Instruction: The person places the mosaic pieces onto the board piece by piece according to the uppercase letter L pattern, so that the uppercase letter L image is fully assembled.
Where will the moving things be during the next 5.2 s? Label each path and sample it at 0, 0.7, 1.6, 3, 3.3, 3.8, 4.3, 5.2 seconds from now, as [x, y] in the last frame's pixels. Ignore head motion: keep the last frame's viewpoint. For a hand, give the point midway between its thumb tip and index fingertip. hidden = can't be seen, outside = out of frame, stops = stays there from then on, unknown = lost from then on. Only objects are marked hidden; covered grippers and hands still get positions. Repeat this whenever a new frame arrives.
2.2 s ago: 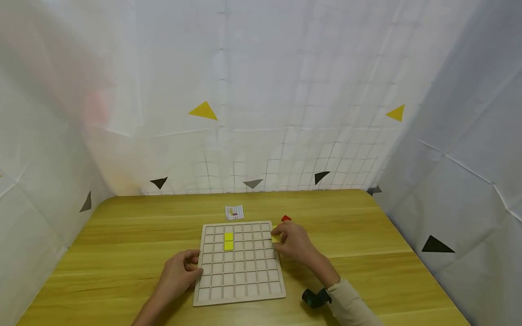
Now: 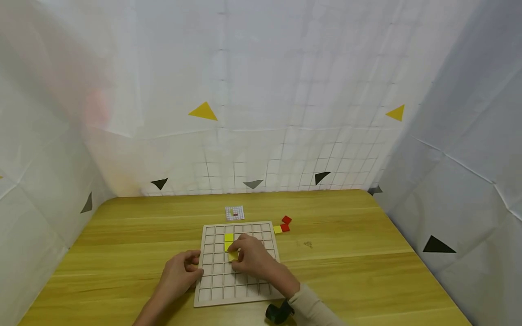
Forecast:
right hand: [235, 258] [232, 260] [232, 259] [243, 255] [249, 253] [260, 249] [272, 241] [278, 238]

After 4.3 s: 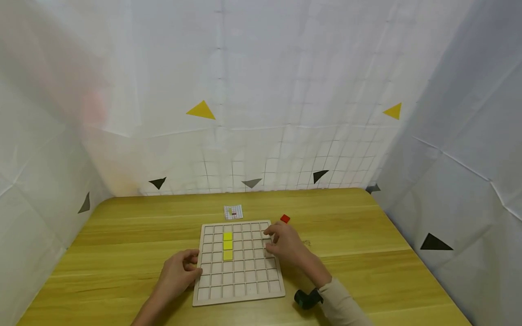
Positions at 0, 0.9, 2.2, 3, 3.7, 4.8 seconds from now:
right hand: [270, 240] [276, 237] [284, 243] [290, 239] stops

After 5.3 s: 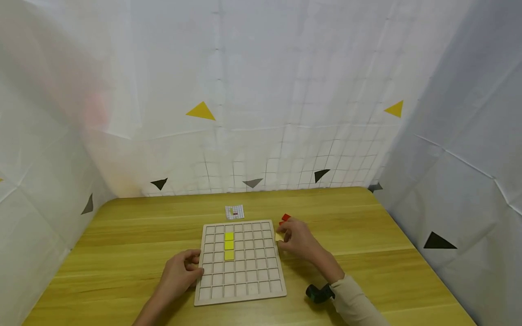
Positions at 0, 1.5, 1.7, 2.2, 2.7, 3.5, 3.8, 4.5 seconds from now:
yellow square tile: [280, 237] [258, 250] [257, 252] [251, 255] [245, 258] [235, 264] [232, 265] [229, 266]
right hand: [282, 239] [261, 253] [260, 254] [254, 257] [248, 261] [239, 266] [235, 266] [232, 268]

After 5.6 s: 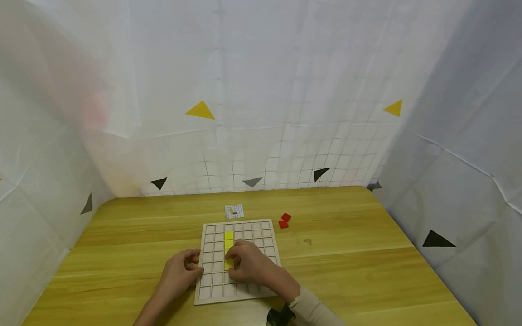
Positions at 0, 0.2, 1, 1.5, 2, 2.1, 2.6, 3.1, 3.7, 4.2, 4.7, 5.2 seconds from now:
right hand: [233, 266] [237, 262] [254, 253] [264, 251] [275, 247] [277, 246] [282, 243] [286, 239] [289, 232] [291, 229] [288, 227] [287, 226]

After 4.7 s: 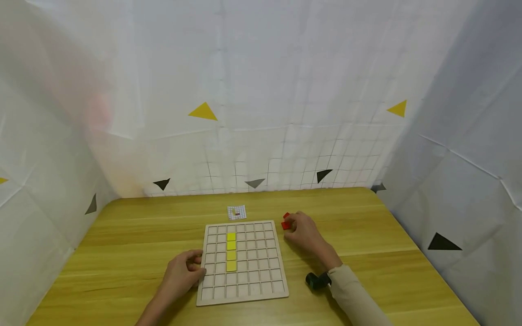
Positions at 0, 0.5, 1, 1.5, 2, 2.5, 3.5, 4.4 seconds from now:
red square tile: [286, 225] [285, 226] [284, 227] [286, 227] [285, 227] [278, 229] [270, 238] [263, 244]
right hand: [291, 228] [290, 227] [289, 229] [292, 230] [290, 228] [282, 231] [274, 239] [267, 246]

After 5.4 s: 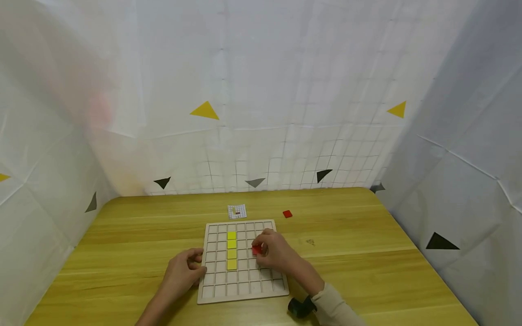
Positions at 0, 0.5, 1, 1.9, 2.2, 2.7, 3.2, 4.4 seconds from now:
red square tile: [257, 250] [253, 253] [248, 257] [243, 261] stops
right hand: [260, 253] [257, 255] [251, 259] [246, 265] [246, 266] [246, 266] [255, 257] [275, 245]

